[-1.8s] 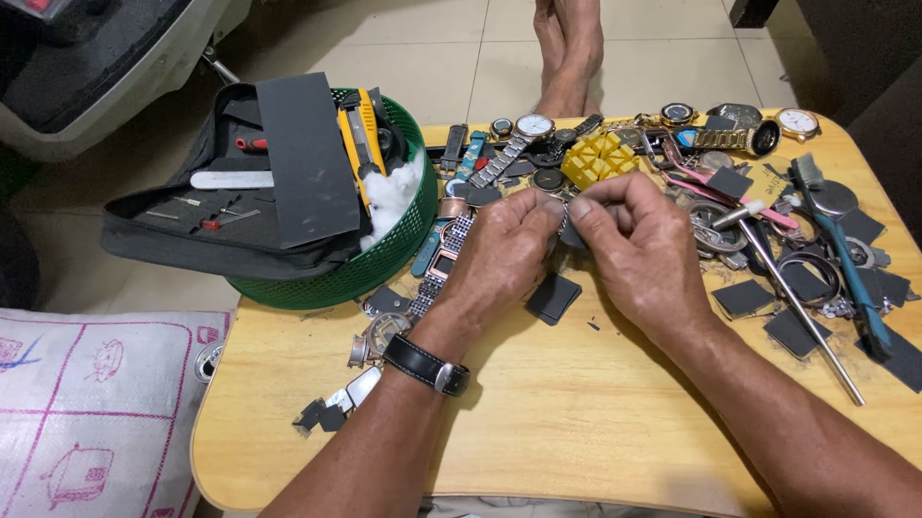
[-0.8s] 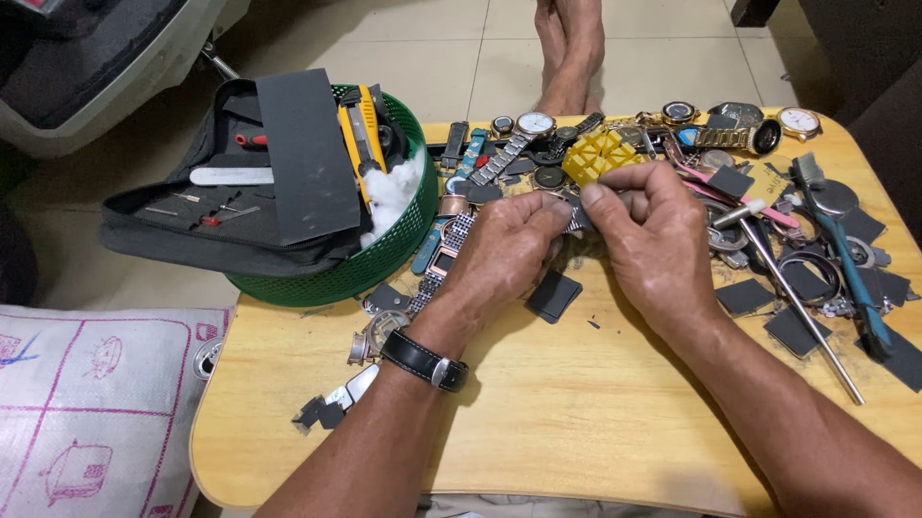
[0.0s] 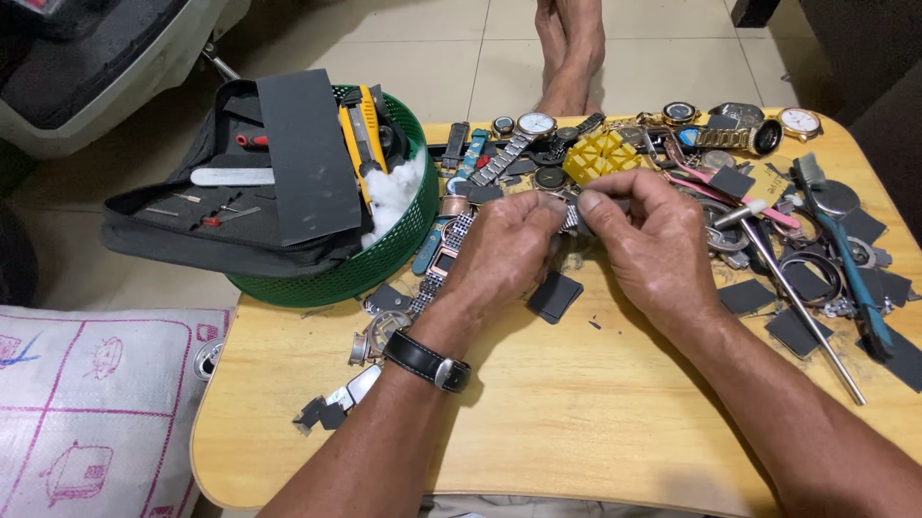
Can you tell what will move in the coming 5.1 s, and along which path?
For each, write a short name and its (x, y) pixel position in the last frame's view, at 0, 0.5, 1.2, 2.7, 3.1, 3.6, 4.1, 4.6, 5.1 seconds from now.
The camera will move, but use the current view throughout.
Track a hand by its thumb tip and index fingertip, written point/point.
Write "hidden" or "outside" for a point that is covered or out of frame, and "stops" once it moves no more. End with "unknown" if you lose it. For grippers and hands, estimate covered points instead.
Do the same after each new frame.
small worn gray sandpaper piece: (583, 224) (583, 225) (605, 195) (584, 225) (589, 219) (582, 215) (590, 213) (583, 224) (573, 228)
right hand: (586, 198)/(591, 187) (588, 201)/(595, 182) (594, 196)/(613, 167) (583, 209)/(589, 187) (591, 200)/(598, 180) (590, 197)/(600, 177) (593, 190)/(602, 174) (589, 199)/(597, 182) (576, 205)/(584, 190)

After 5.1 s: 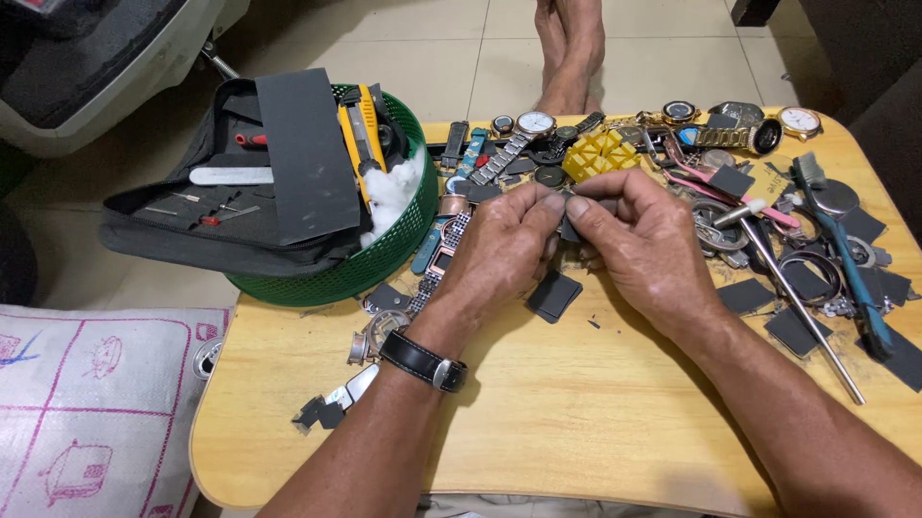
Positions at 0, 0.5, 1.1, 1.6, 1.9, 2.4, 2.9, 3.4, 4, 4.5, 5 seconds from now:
silver metal link watch band: (560, 219) (573, 210) (572, 214) (579, 218) (571, 221) (578, 221) (578, 232) (584, 220) (592, 224) (589, 194) (575, 214)
small worn gray sandpaper piece: (572, 229) (591, 222) (586, 231) (595, 227) hidden hidden hidden (600, 229) hidden hidden hidden
left hand: (557, 211)/(572, 228) (555, 215)/(576, 217) (557, 215)/(575, 222) (565, 219)/(582, 226) (559, 215)/(577, 224) (565, 222)/(581, 234) (565, 228)/(584, 230) (570, 227)/(588, 233) (578, 239)/(592, 231) (568, 225)/(585, 226) (569, 227)/(584, 232)
right hand: (575, 205)/(583, 190) (587, 197)/(602, 178) (581, 201)/(601, 168) (594, 190)/(609, 167) (585, 201)/(605, 171) (588, 186)/(605, 173) (587, 196)/(598, 170) (601, 185)/(615, 166) (608, 180)/(626, 162) (581, 200)/(604, 164) (591, 194)/(613, 162)

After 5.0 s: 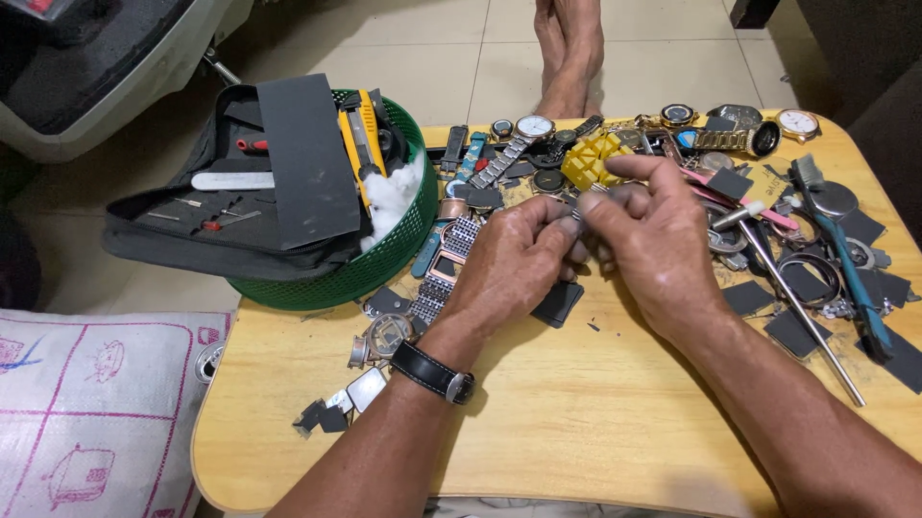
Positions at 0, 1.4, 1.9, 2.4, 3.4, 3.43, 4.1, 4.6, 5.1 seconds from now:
silver metal link watch band: (575, 216) (569, 209) (580, 203) (579, 217) (558, 211) (557, 210) (551, 193) (572, 216) (587, 203)
small worn gray sandpaper piece: hidden (585, 222) (591, 220) (597, 218) (572, 226) (572, 226) (564, 221) (588, 220) (578, 235)
left hand: (568, 229)/(584, 234) (551, 209)/(567, 223) (563, 220)/(578, 211) (573, 231)/(583, 220) (546, 198)/(560, 191) (545, 196)/(557, 186) (546, 201)/(559, 194) (555, 226)/(569, 213) (557, 222)/(571, 215)
right hand: (590, 196)/(612, 164) (583, 191)/(593, 178) (583, 197)/(591, 175) (598, 182)/(608, 167) (572, 197)/(573, 185) (572, 200)/(573, 185) (562, 201)/(569, 196) (588, 192)/(599, 171) (580, 202)/(596, 167)

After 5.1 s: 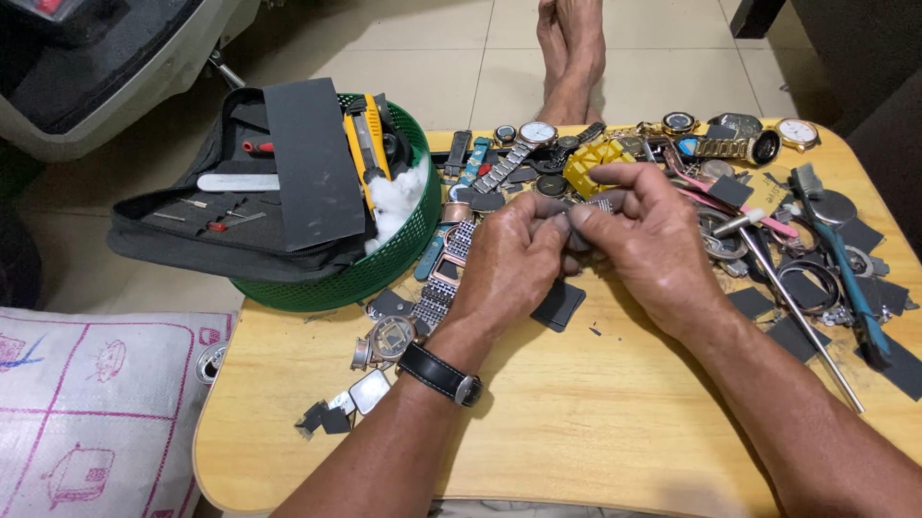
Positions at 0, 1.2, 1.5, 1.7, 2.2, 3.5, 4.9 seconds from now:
silver metal link watch band: (591, 207) (581, 216) (581, 214) (574, 210) (581, 214) (580, 219) (572, 205)
small worn gray sandpaper piece: (581, 239) (594, 223) (598, 215) (586, 226) (595, 219) (612, 202) (586, 218)
right hand: (584, 206)/(599, 172) (601, 190)/(613, 169) (612, 186)/(621, 171) (598, 194)/(613, 169) (608, 189)/(622, 167) (598, 190)/(611, 172) (596, 201)/(595, 187)

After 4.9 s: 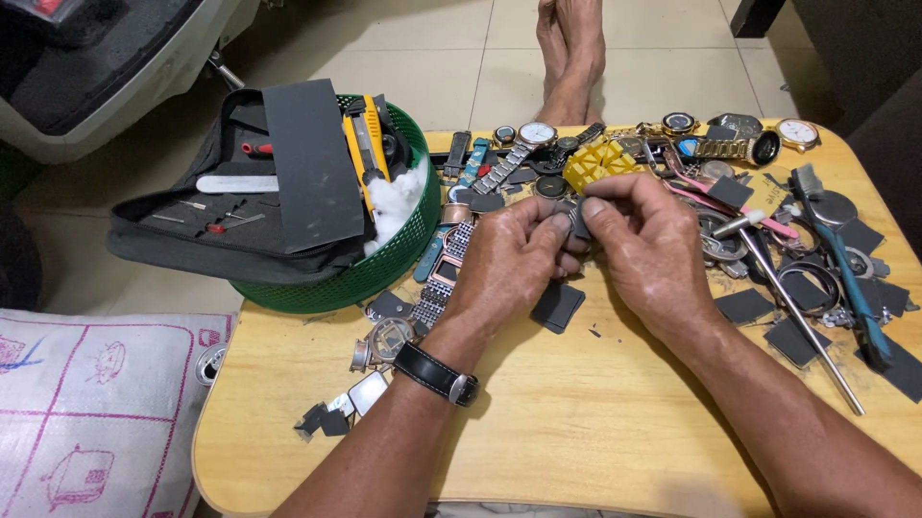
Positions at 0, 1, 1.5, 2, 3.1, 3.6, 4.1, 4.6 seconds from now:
silver metal link watch band: (568, 209) (571, 227) (564, 221) (563, 225) (569, 220) (539, 196) (566, 219) (567, 227)
small worn gray sandpaper piece: (582, 222) (583, 227) (576, 228) (577, 231) (580, 221) (574, 279) hidden hidden
dark square sandpaper piece: (558, 307) (558, 307) (558, 307) (558, 307) (558, 307) (557, 309) (590, 240) (582, 234)
left hand: (556, 221)/(572, 222) (557, 227)/(574, 232) (548, 223)/(568, 231) (546, 230)/(568, 229) (554, 217)/(567, 224) (524, 195)/(535, 195) (557, 220)/(569, 206) (552, 233)/(557, 200)
right hand: (592, 205)/(591, 190) (584, 203)/(590, 189) (577, 206)/(583, 191) (580, 209)/(581, 196) (586, 203)/(593, 185) (576, 261)/(568, 250) (598, 226)/(595, 217) (586, 212)/(591, 202)

